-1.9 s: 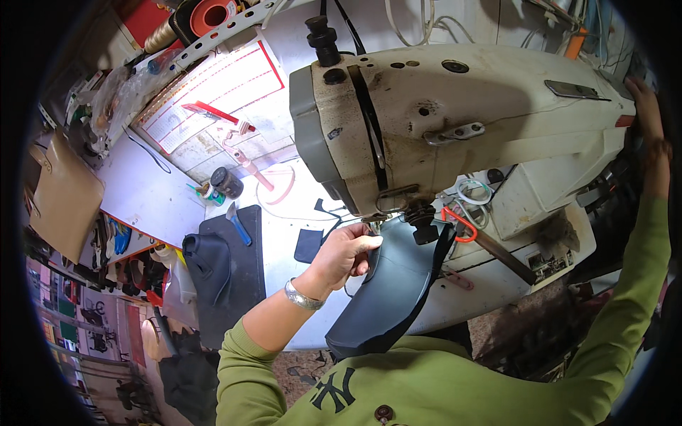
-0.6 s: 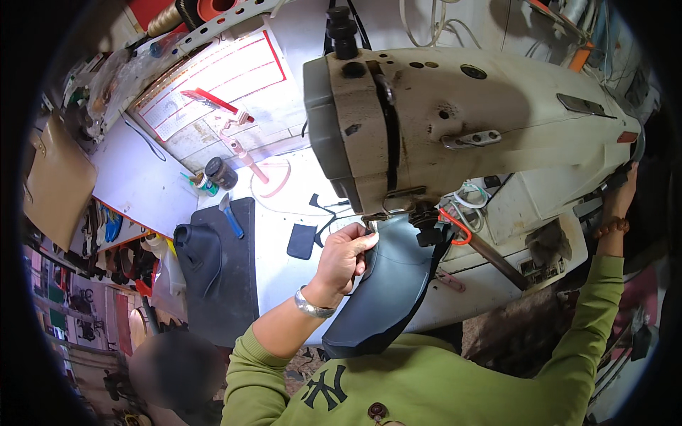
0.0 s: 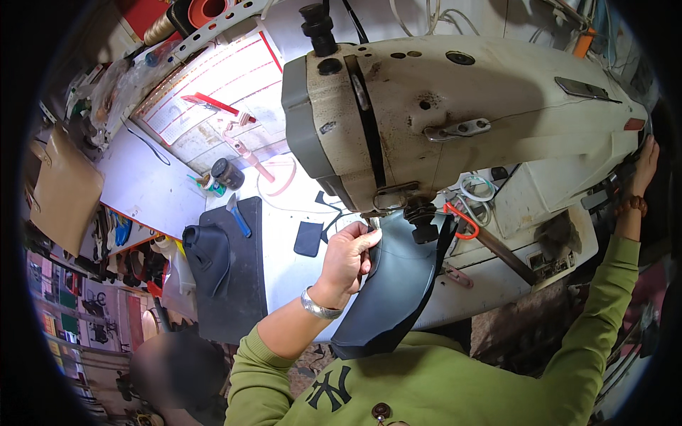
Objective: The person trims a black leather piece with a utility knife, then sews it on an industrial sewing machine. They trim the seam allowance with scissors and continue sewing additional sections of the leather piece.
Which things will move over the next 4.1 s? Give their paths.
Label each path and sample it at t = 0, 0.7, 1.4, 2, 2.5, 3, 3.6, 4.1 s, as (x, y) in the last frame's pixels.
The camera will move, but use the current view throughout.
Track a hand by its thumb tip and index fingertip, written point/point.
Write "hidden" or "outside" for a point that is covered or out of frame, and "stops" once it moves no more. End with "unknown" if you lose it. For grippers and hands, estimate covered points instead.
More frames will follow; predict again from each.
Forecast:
black leather shoe upper: (392, 283) (388, 274) (398, 275) (410, 277) (408, 276) (402, 279) (397, 282) (395, 281)
left hand: (378, 230)/(369, 240) (363, 229)/(363, 236) (380, 247)/(377, 249) (391, 247)/(394, 254) (388, 245)/(381, 264) (381, 241)/(381, 253) (377, 239)/(377, 250) (374, 235)/(377, 247)
right hand: (648, 139)/(643, 133) (535, 263)/(545, 234) (421, 219)/(414, 222) (426, 216)/(420, 203) (421, 218)/(415, 207) (421, 218)/(414, 216) stops

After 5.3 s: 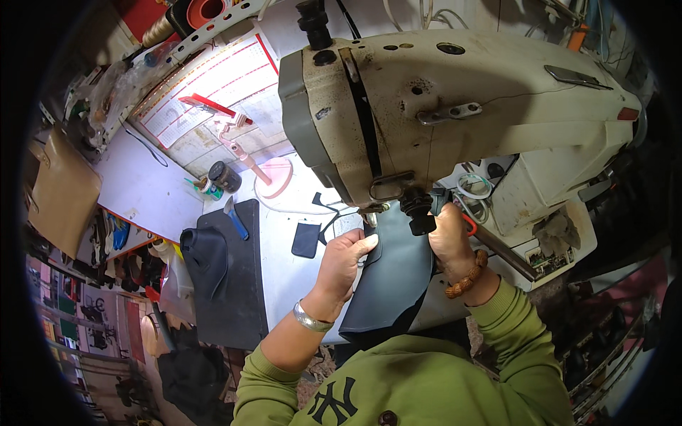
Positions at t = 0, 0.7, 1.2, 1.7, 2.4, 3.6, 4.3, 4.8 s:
black leather shoe upper: (392, 273) (387, 272) (386, 269) (386, 267) (383, 267) stops
left hand: (374, 238)/(377, 245) (373, 233)/(367, 247) (372, 237)/(376, 244) (372, 233)/(376, 238) (370, 233)/(380, 230) (368, 231)/(373, 230) (367, 230)/(367, 232) (367, 235)/(374, 233)
right hand: (411, 209)/(409, 219) (411, 204)/(407, 208) (407, 209)/(403, 204) (406, 212)/(401, 202) (405, 210)/(402, 202) (400, 207)/(399, 197) (625, 174)/(638, 155) unknown

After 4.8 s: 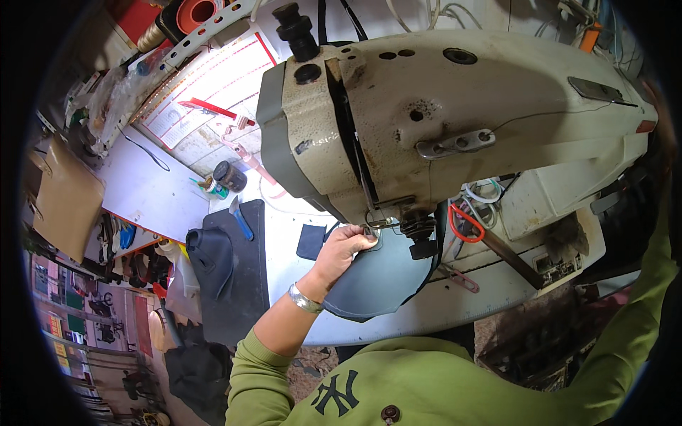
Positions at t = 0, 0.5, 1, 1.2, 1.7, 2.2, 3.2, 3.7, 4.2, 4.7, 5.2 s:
left hand: (371, 243)/(378, 240) (372, 239)/(378, 237) (372, 238)/(368, 242) (374, 241)/(373, 243) (372, 242)/(371, 244) (373, 242)/(376, 241) (373, 239)/(381, 233) (370, 239)/(373, 237) (368, 238)/(374, 234) (356, 241)/(366, 233) (370, 241)/(375, 235)

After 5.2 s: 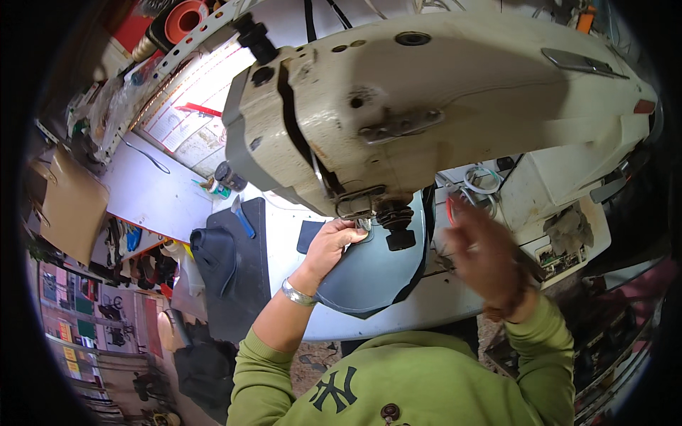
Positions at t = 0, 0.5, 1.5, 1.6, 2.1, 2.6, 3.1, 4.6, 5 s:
black leather shoe upper: (375, 268) (380, 261) (385, 316) (390, 314) (395, 315) (393, 317) (396, 320) (357, 287) (358, 288)
small thread snips: (447, 263) (447, 263) (447, 263) (446, 278) (462, 261) (406, 294) (398, 294) hidden (372, 302)
sewing machine handwheel: (655, 119) (654, 105) (656, 124) (656, 124) hidden hidden hidden hidden hidden
left hand: (363, 235)/(368, 229) (365, 233)/(372, 229) (377, 307)/(370, 301) (378, 306)/(373, 294) (384, 310)/(385, 273) (382, 309)/(387, 293) (380, 310)/(388, 292) (361, 312)/(365, 312) (361, 314)/(364, 315)

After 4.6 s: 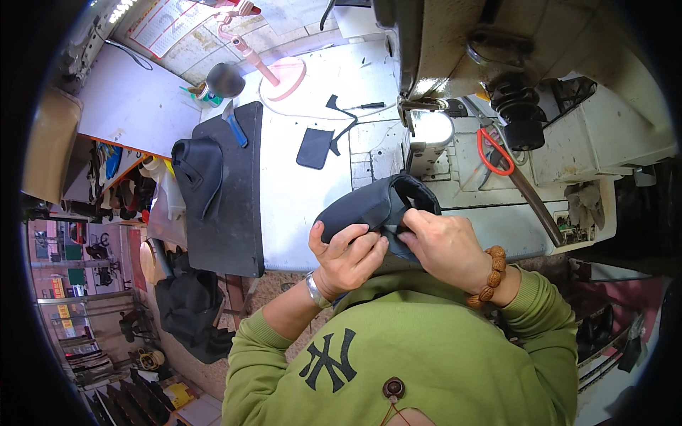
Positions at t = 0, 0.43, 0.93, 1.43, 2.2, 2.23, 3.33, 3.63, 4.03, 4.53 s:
black leather shoe upper: (375, 211) (375, 212) (369, 215) (367, 220) (364, 224) (364, 224) (379, 250) (385, 251) (399, 248) (410, 216)
small thread snips: hidden (402, 231) (395, 233) (399, 240) (395, 245) (395, 245) (398, 261) (403, 262) (418, 256) (427, 215)
left hand: (376, 243)/(380, 244) (374, 245)/(379, 247) (373, 247)/(377, 249) (375, 251)/(379, 252) (362, 253)/(369, 254) (362, 253)/(369, 254) (368, 271)/(369, 276) (366, 272)/(368, 277) (381, 264)/(382, 268) (387, 223)/(385, 229)
right hand: (405, 237)/(413, 229) (411, 242)/(422, 231) (402, 239)/(414, 232) (406, 247)/(414, 241) (405, 251)/(415, 245) (404, 252)/(415, 245) (413, 270)/(421, 258) (418, 269)/(423, 254) (433, 265)/(436, 247) (440, 229)/(444, 207)

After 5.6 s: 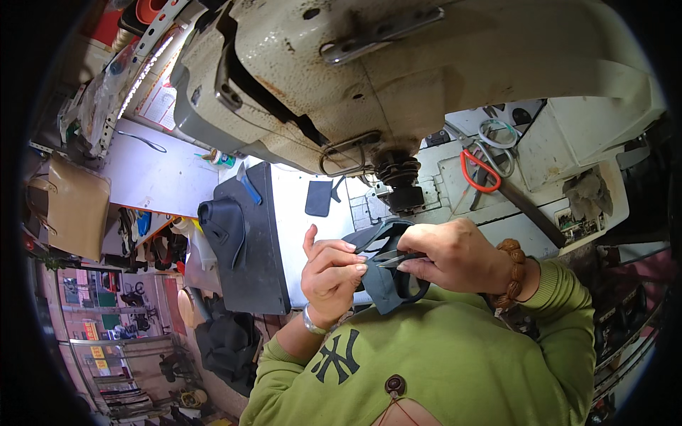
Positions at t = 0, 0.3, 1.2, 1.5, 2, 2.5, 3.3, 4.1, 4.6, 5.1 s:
black leather shoe upper: (384, 259) (387, 264) (383, 262) (383, 262) (381, 267) (382, 268) (381, 272) stops
small thread snips: (396, 259) (399, 250) (393, 262) (394, 264) (390, 266) (393, 270) (390, 276) (392, 279) (390, 280) (395, 252)
left hand: (365, 264)/(362, 271) (370, 272)/(368, 278) (369, 274)/(366, 278) (368, 274)/(365, 279) (368, 275)/(365, 280) (367, 279)/(364, 285) (367, 282)/(363, 288) (368, 291)/(365, 296) (367, 293)/(367, 299) (367, 261)/(366, 253)
right hand: (406, 269)/(411, 251) (409, 260)/(413, 245) (409, 271)/(414, 255) (410, 271)/(414, 258) (401, 277)/(407, 262) (408, 278)/(411, 260) (407, 284)/(409, 267) (408, 287)/(412, 270) (404, 288)/(409, 272) (399, 268)/(403, 244)

